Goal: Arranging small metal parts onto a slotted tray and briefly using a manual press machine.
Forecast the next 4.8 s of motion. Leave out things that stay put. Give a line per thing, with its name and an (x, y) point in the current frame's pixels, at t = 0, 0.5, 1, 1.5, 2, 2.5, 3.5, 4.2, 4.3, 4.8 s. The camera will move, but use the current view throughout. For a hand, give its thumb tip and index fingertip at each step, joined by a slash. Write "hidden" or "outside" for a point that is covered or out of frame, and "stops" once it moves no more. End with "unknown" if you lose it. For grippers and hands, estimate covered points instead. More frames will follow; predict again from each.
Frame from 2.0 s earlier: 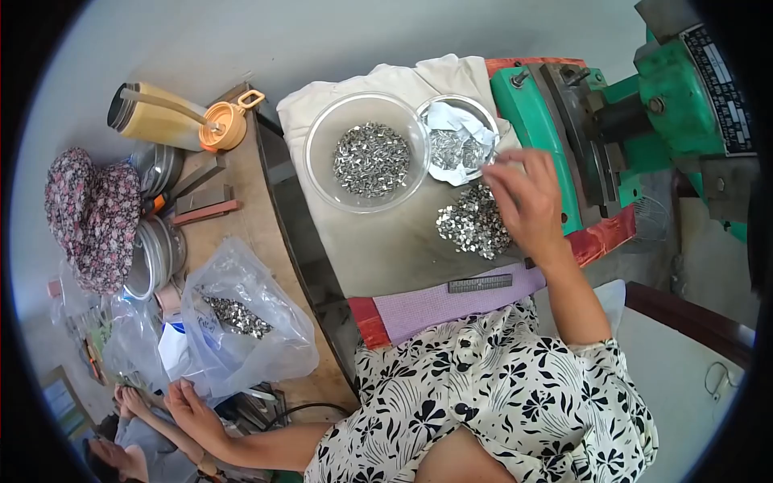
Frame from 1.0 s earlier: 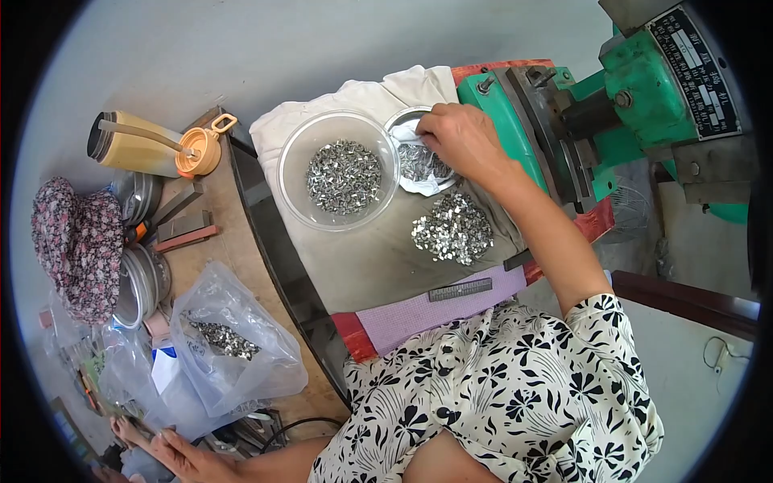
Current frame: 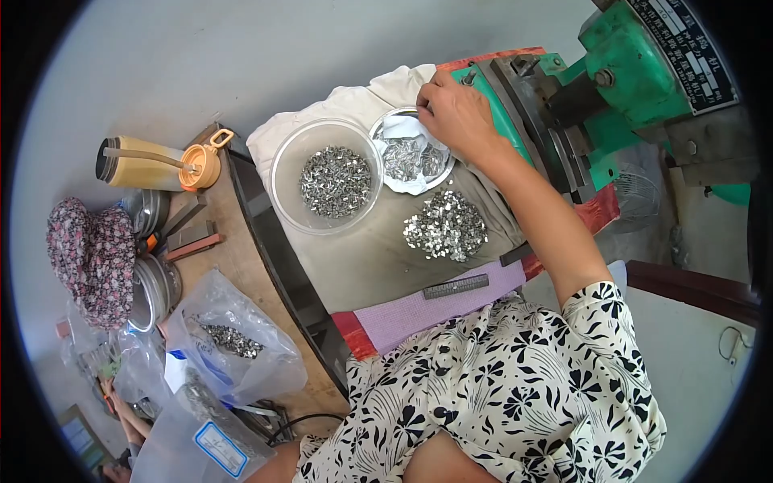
clear plastic bag with blue-bordered label: (197, 444) (306, 434) (584, 226) (502, 194) (467, 187) (467, 182) (473, 183) stops
right hand: (424, 106)/(427, 104) (422, 94)/(423, 86) (507, 278)/(489, 240) (516, 181)/(506, 191) (466, 154)/(466, 154) (462, 151)/(469, 152) (465, 149)/(476, 151) (464, 138)/(476, 141) (461, 138)/(473, 141) (452, 133)/(471, 138)

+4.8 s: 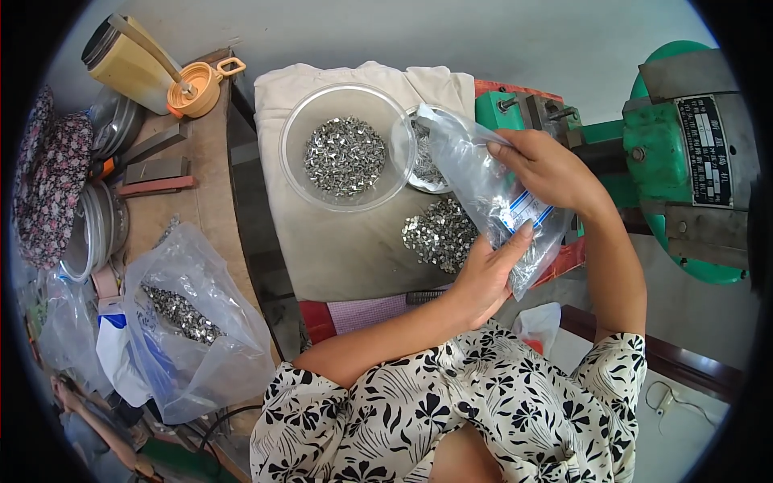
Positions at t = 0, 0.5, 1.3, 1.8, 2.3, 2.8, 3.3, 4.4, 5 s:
clear plastic bag with blue-bordered label: (493, 196) (490, 194) (489, 199) (492, 214) (546, 261) (525, 330) outside (176, 369) (176, 369)
left hand: (522, 226)/(534, 212) (522, 226)/(529, 209) (525, 240)/(513, 210) (509, 260)/(480, 223) (519, 300)/(524, 226) (484, 355)/(523, 303) outside (361, 329)/(360, 316) (389, 210)/(381, 195)
right hand: (489, 148)/(497, 158) (485, 153)/(491, 161) (495, 156)/(498, 166) (521, 198)/(503, 182) (576, 283)/(569, 268) (600, 291)/(618, 244) (506, 222)/(505, 211) (447, 112)/(459, 103) (442, 128)/(443, 121)

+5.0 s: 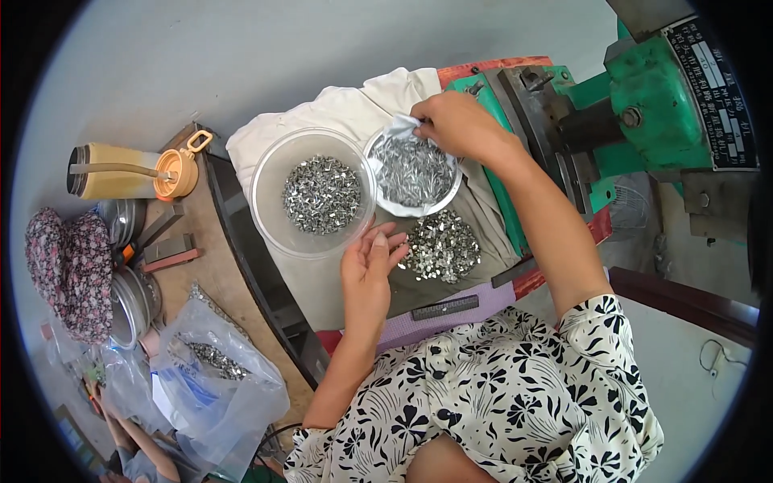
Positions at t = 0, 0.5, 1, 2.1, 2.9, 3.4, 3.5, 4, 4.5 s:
narrow dark slotted metal tray: (444, 307) (444, 307) (444, 307) (444, 307) (438, 309) (428, 312) stops
left hand: (377, 235)/(373, 217) (381, 232)/(383, 215) (380, 230)/(385, 212) (385, 246)/(384, 224) (384, 297)/(384, 287) (376, 300)/(375, 293) (385, 299)/(383, 290) (396, 323)/(394, 317) (399, 331)/(400, 318)
right hand: (418, 132)/(419, 124) (423, 135)/(424, 126) (426, 133)/(430, 124) (431, 129)/(431, 110) (453, 318)/(451, 301) (436, 318)/(435, 311) (437, 318)/(437, 310) (433, 286)/(425, 277) (423, 324)/(419, 315)

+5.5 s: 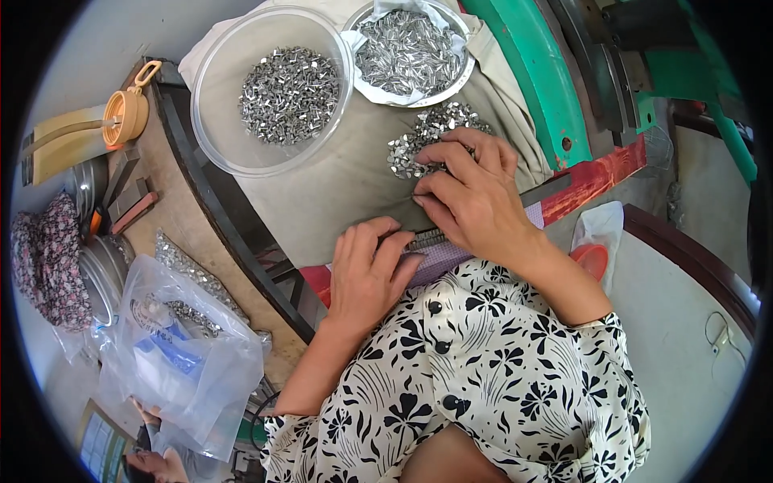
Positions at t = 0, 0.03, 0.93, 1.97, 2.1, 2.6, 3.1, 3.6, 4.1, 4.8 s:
narrow dark slotted metal tray: (435, 237) (435, 237) (434, 222) (418, 245) (418, 245) (438, 239) (441, 240) (438, 241) (445, 241) (444, 242)
left hand: (412, 257)/(407, 237) (412, 256)/(408, 236) (396, 243)/(394, 220) (402, 238)/(398, 229) (404, 260)/(404, 250) (407, 259)/(405, 243) (424, 261)/(425, 244) (422, 261)/(420, 246) (428, 263)/(425, 247) (425, 259)/(426, 239)
right hand: (426, 203)/(427, 193) (425, 202)/(427, 193) (471, 231)/(471, 211) (428, 251)/(425, 241) (438, 242)/(433, 232) (431, 195)/(429, 182) (455, 250)/(460, 240) (449, 247)/(447, 237) (438, 193)/(440, 187) (449, 209)/(449, 198)

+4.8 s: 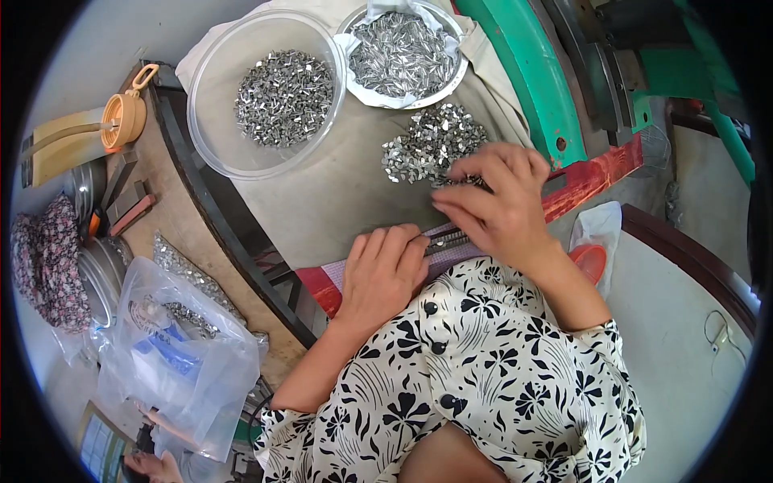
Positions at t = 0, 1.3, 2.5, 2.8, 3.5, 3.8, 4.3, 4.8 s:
left hand: (421, 261)/(421, 240) (389, 208)/(388, 197) (438, 255)/(438, 242) (428, 257)/(427, 245) (422, 259)/(416, 240) (425, 252)/(422, 241) (428, 252)/(427, 238) (372, 195)/(372, 180)
right hand: (444, 211)/(444, 199) (437, 207)/(445, 198) (433, 207)/(437, 196) (467, 242)/(469, 231) (446, 203)/(450, 200) (472, 231)/(478, 223) (455, 206)/(452, 197) (435, 200)/(435, 192)

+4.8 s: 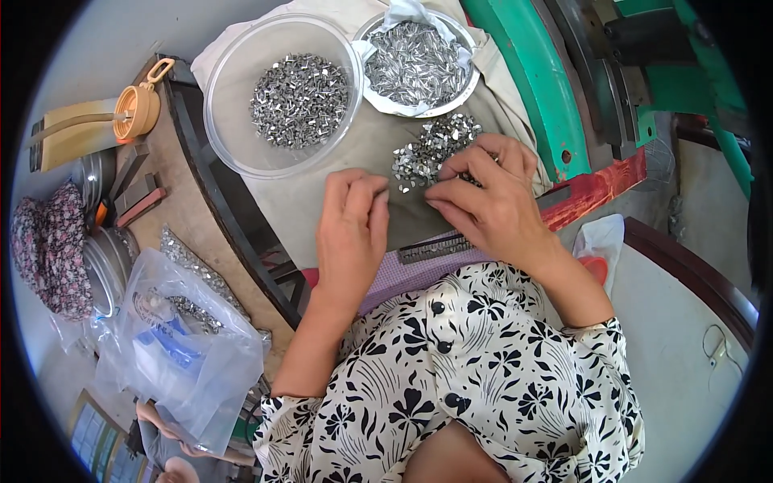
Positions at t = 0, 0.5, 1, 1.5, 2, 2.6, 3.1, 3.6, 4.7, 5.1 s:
narrow dark slotted metal tray: (437, 249) (437, 249) (437, 249) (458, 245) (451, 247) (449, 246) (452, 245) (474, 238) (444, 233) (427, 236)
left hand: (381, 199)/(381, 185) (387, 199)/(385, 189) (406, 221)/(405, 212) (438, 259)/(440, 249) (443, 259)/(440, 243) (431, 265)/(427, 249) (432, 260)/(429, 247) (465, 254)/(467, 242) (411, 257)/(410, 234) (410, 256)/(402, 230)
right hand: (442, 207)/(443, 199) (439, 210)/(440, 202) (452, 215)/(453, 206) (488, 250)/(487, 239) (449, 213)/(452, 205) (454, 217)/(456, 206) (467, 220)/(463, 210) (487, 248)/(486, 239) (477, 245)/(477, 223) (457, 243)/(456, 237)

